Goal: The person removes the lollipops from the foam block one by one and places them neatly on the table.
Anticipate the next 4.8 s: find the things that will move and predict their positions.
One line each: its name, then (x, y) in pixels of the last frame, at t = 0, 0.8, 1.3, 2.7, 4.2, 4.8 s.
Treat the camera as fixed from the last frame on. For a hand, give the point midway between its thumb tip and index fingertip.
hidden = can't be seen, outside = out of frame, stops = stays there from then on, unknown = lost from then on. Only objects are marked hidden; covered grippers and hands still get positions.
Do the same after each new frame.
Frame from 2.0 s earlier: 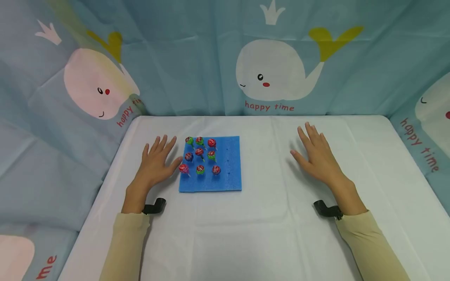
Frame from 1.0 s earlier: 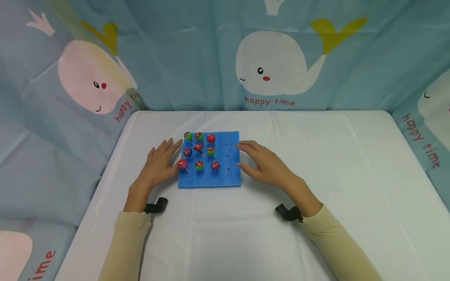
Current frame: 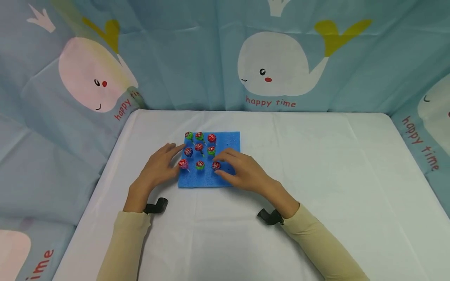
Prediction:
purple lollipop: (217, 165) (216, 166) (215, 166) (221, 159) (248, 149) (249, 149)
right hand: (211, 169) (209, 170) (209, 170) (215, 162) (244, 150) (244, 150)

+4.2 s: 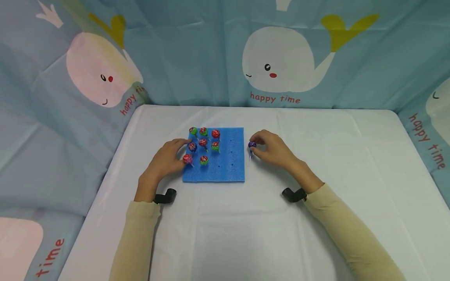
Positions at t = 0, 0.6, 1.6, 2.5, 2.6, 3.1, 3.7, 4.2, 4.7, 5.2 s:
green lollipop: (215, 146) (215, 146) (215, 146) (215, 146) (215, 146) (215, 147) (215, 146) (219, 144) (217, 143) (226, 143)
right hand: (248, 146) (248, 146) (237, 143) (211, 148) (211, 149) (209, 149) (208, 148) (211, 146) (210, 145) (221, 145)

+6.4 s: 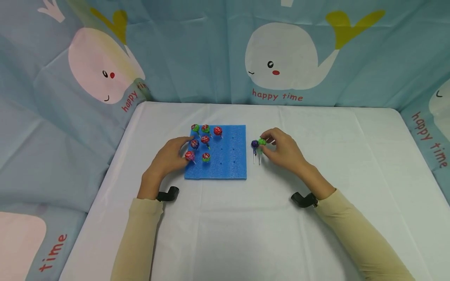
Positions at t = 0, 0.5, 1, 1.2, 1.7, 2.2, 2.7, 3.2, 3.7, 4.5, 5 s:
right hand: (258, 143) (259, 144) (259, 144) (259, 144) (258, 143) (254, 141) (244, 143) (231, 147) (215, 155) (199, 162) (197, 163)

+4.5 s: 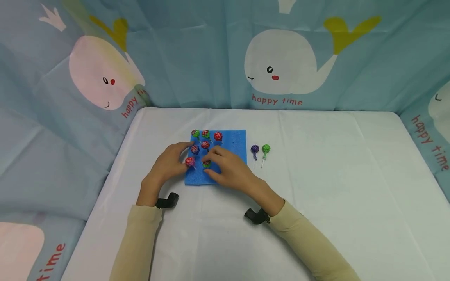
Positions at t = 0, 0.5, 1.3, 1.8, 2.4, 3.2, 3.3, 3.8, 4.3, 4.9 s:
green lollipop: (206, 164) (206, 164) (206, 164) (206, 162) (206, 162) (206, 160) (207, 159) (215, 156) (230, 150) (252, 146)
right hand: (199, 168) (198, 168) (198, 167) (199, 164) (198, 164) (198, 163) (199, 162) (209, 158) (224, 152) (247, 147)

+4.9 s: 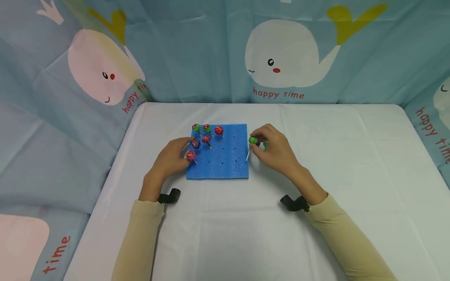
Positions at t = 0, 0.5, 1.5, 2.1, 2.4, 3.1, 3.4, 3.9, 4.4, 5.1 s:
green lollipop: (253, 140) (267, 140) (274, 140) stops
right hand: (248, 142) (263, 140) (271, 141) (268, 142) (267, 142) (265, 140) (259, 139) (241, 137) (226, 136) (212, 131)

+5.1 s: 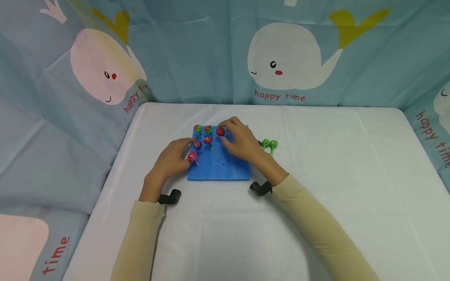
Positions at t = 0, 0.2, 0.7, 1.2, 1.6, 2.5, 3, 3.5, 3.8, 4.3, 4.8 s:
red lollipop: (221, 132) (221, 132) (221, 132) (221, 132) (226, 128) (246, 133) (259, 137) (273, 140) (278, 140) (281, 142) (283, 142)
right hand: (214, 133) (212, 134) (214, 134) (214, 131) (219, 129) (240, 134) (254, 138) (268, 140) (273, 141) (276, 143) (278, 142)

